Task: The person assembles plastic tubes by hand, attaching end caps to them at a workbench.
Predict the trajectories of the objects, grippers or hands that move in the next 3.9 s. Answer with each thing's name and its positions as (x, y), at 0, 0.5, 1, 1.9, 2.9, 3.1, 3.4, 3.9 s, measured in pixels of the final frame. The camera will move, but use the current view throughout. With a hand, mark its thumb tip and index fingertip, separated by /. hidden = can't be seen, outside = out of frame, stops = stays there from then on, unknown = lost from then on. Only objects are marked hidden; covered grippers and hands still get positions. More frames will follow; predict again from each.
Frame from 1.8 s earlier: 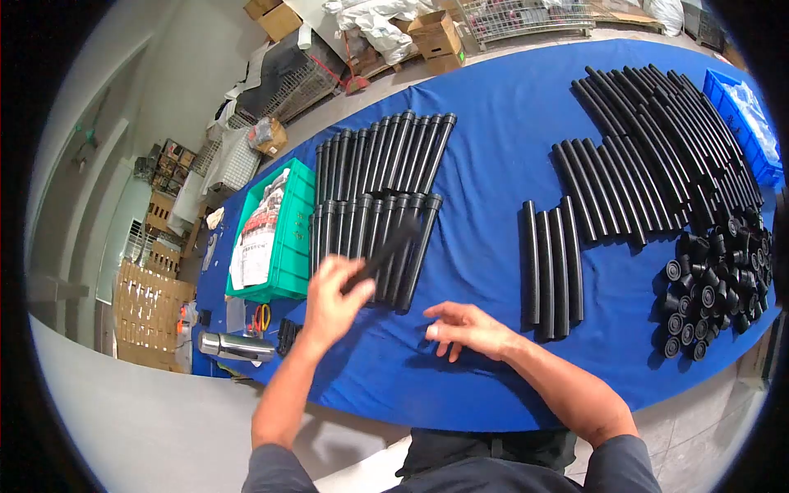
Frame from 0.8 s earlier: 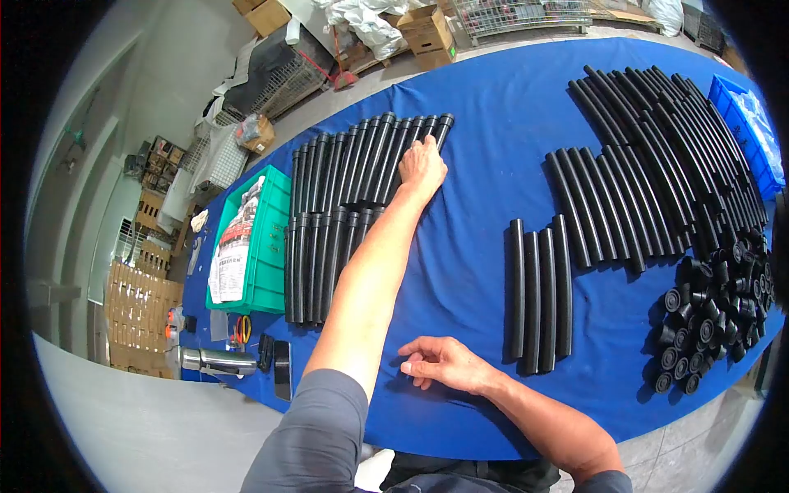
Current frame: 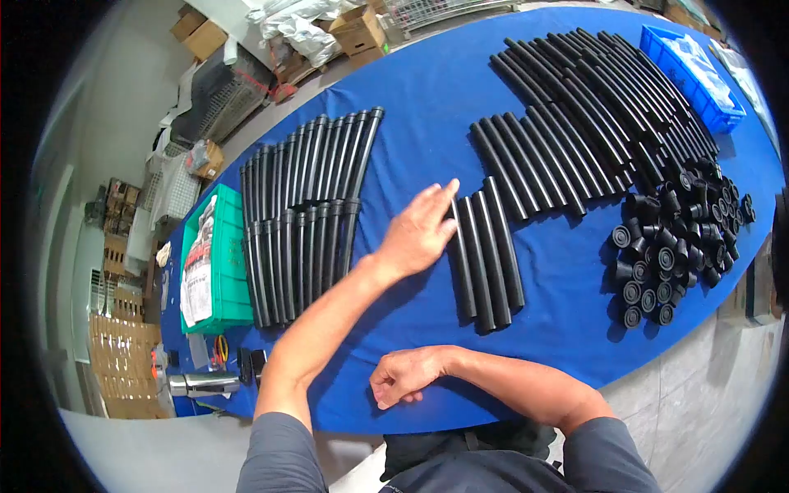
black plastic tube: (462, 259) (433, 257) (386, 302) (391, 294) (380, 294) (380, 294) (334, 347) (358, 386)
black round end cap: (624, 270) (624, 270) (624, 270) (622, 271) (430, 281) stops
left hand: (454, 228)/(450, 184) (438, 249)/(425, 212) (399, 299)/(398, 260) (610, 285)/(619, 266) (409, 301)/(384, 268) (391, 311)/(370, 282) (341, 362)/(334, 341) (362, 400)/(355, 380)
right hand: (381, 408)/(392, 405) (377, 410)/(391, 404) (381, 411)/(392, 405) (390, 400)/(400, 394) (380, 407)/(391, 401) (380, 405)/(390, 401) (368, 381)/(364, 373) (373, 391)/(349, 377)

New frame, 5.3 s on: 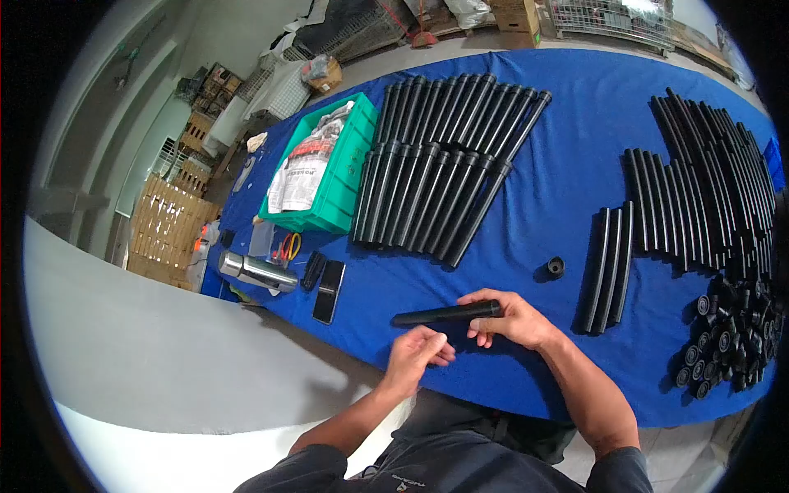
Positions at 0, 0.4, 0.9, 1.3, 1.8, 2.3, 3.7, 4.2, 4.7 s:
black plastic tube: (445, 314) (449, 316) (447, 334) (451, 328) (448, 317) (455, 310) (448, 313) (453, 312) (458, 311)
left hand: (440, 335)/(443, 340) (436, 324)/(425, 308) (432, 344)/(437, 326) (431, 349)/(432, 334) (431, 410)/(509, 373) outside/(649, 488) (455, 421)/(560, 437) unknown
right hand: (473, 326)/(459, 304) (472, 333)/(454, 305) (471, 348)/(449, 322) (475, 338)/(453, 313) (474, 316)/(465, 302) (475, 310)/(466, 298) (478, 317)/(467, 296) unknown

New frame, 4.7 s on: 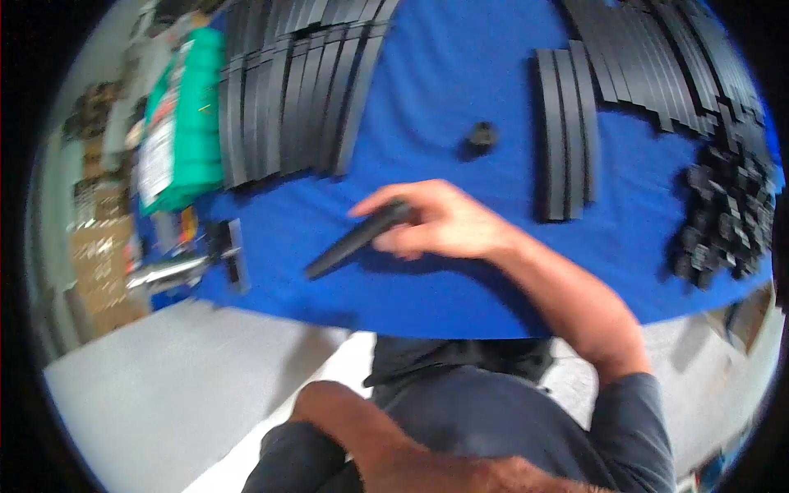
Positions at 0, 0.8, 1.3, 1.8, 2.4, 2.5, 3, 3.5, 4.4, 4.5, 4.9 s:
black plastic tube: (355, 239) (353, 246) (237, 266) (318, 263) (304, 258) (305, 262) (307, 239) (303, 237) (310, 226) (317, 222) (322, 242)
black round end cap: (482, 137) (482, 137) (463, 143) (443, 150) (411, 184) (403, 194) (392, 209) (390, 204) (385, 207) (395, 207) (404, 211)
left hand: outside/(630, 482) (338, 272)/(327, 251) (242, 276)/(254, 249) (326, 262)/(339, 231) (327, 266)/(328, 226) (322, 275)/(322, 233) (323, 245)/(321, 211) (348, 227)/(343, 203) (351, 220)/(354, 199) (350, 224)/(358, 195) (271, 261)/(278, 244)
right hand: (383, 248)/(359, 220) (380, 261)/(359, 228) (454, 155)/(450, 108) (436, 158)/(430, 126) (409, 204)/(400, 171) (402, 219)/(388, 184) (394, 227)/(379, 198) (390, 222)/(381, 192) (386, 224)/(371, 197) (388, 225)/(379, 201) (389, 227)/(387, 210)

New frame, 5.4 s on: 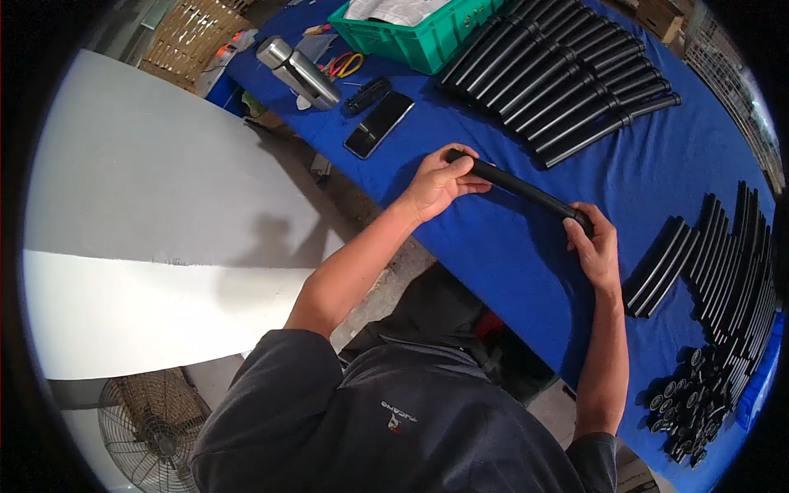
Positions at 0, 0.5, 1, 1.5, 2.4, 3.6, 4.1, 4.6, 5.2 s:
black plastic tube: (518, 186) (519, 185) (517, 183) (518, 182) (527, 190) hidden (552, 192) (544, 189) (543, 186)
left hand: (466, 158)/(473, 155) (465, 155)/(472, 153) (462, 153)/(472, 152) (464, 152)/(472, 152) (458, 142)/(471, 149) unknown

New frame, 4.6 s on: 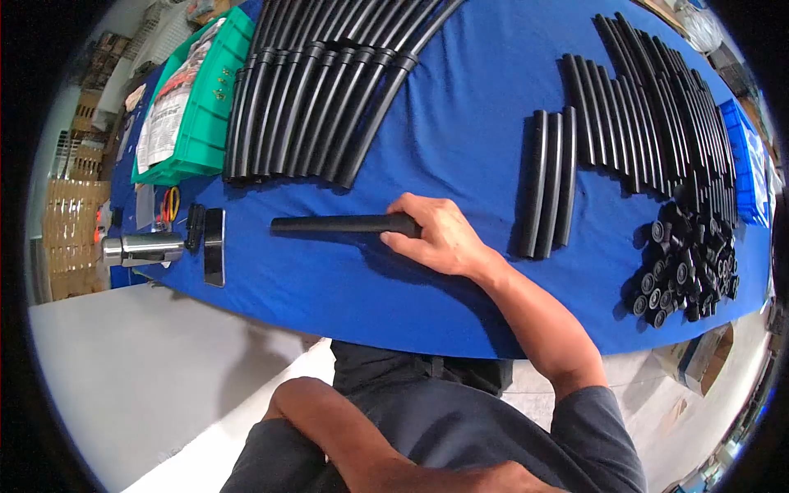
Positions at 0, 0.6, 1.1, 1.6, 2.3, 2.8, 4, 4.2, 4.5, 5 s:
black plastic tube: (344, 224) (338, 225) (347, 222) (357, 219) (338, 225) (331, 226) (322, 234) stops
black round end cap: (408, 226) (409, 226) (409, 226) (408, 226) (415, 226) (407, 227) (397, 236) (399, 234) (397, 241) (397, 240)
left hand: outside outside/(662, 473) unknown

